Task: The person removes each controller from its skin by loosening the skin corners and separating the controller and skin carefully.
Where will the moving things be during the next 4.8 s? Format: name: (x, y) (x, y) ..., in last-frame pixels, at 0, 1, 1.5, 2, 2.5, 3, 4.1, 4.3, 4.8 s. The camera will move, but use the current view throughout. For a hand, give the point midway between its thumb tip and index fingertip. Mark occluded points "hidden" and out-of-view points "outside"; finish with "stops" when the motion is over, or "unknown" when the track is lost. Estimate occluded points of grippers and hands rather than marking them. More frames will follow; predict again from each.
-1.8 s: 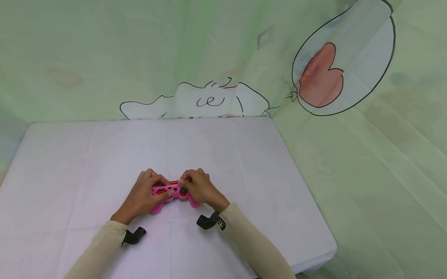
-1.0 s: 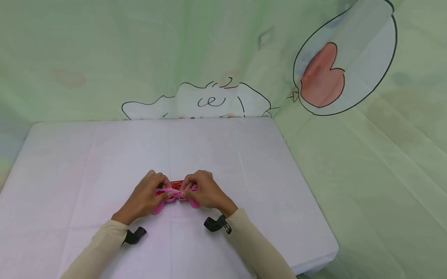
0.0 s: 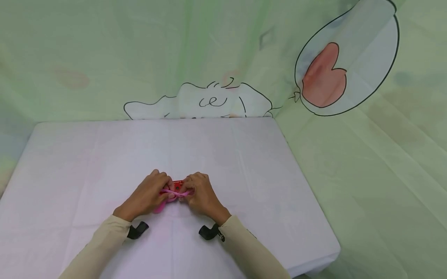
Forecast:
left hand: (183, 193) (181, 196) (180, 198) (176, 197) (168, 191) (167, 194) (167, 197) stops
right hand: (191, 196) (190, 194) (191, 194) (194, 194) (204, 186) (206, 188) (204, 192) (204, 193) (206, 198)

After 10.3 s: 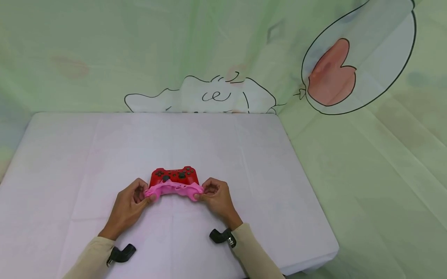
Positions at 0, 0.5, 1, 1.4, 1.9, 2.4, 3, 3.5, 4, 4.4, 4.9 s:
pink silicone controller skin: (175, 188) (174, 191) (175, 189) (175, 187) (172, 188) (172, 188) (172, 191) (169, 190) (165, 193) (170, 197) (173, 201)
left hand: (164, 194) (167, 194) (171, 193) (170, 185) (179, 172) (182, 174) (183, 176) (180, 175) (178, 173) (175, 175) (171, 178)
right hand: (207, 194) (205, 193) (204, 190) (204, 182) (183, 177) (184, 181) (187, 178) (183, 174) (176, 175) (185, 182) (200, 190)

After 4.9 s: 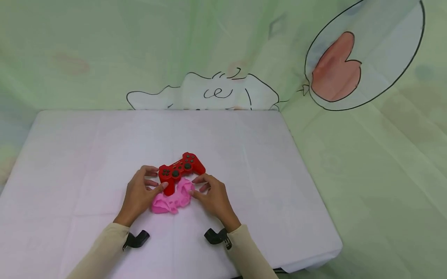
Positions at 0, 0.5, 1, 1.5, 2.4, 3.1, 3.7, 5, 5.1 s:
left hand: (173, 176) (173, 167) (173, 192) (171, 190) (167, 203) (164, 215) (171, 193) (196, 183) (187, 183)
right hand: (201, 187) (204, 189) (207, 187) (219, 199) (175, 193) (175, 186) (211, 186) (218, 205) (218, 203)

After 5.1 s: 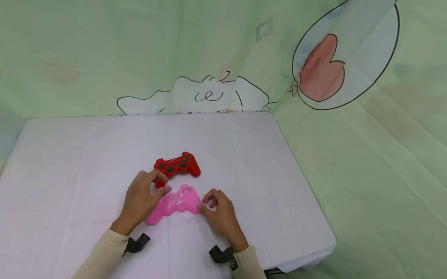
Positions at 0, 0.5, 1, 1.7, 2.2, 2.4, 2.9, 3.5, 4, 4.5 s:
pink silicone controller skin: (175, 201) (174, 201) (175, 203) (173, 197) (163, 175) (155, 167) (137, 150) (111, 144) (111, 151) (112, 151)
left hand: (179, 186) (165, 204) (168, 203) (163, 197) (152, 178) (145, 169) (126, 152) (102, 143) (105, 148) (105, 148)
right hand: (211, 204) (203, 202) (204, 203) (208, 198) (198, 177) (192, 169) (172, 152) (145, 146) (142, 152) (144, 154)

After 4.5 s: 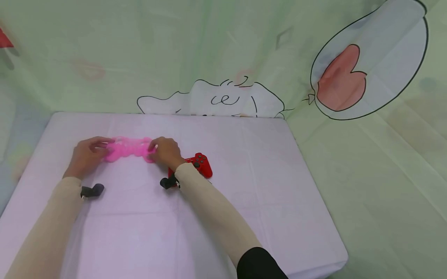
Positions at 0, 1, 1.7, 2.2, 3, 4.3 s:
red game controller: (191, 166) (191, 166) (190, 165) (190, 165) (200, 176) (208, 147)
left hand: (124, 144) (165, 156) (190, 167) (190, 167) (200, 176) (210, 145)
right hand: (159, 153) (203, 155) (207, 162) (208, 166) (219, 177) (226, 149)

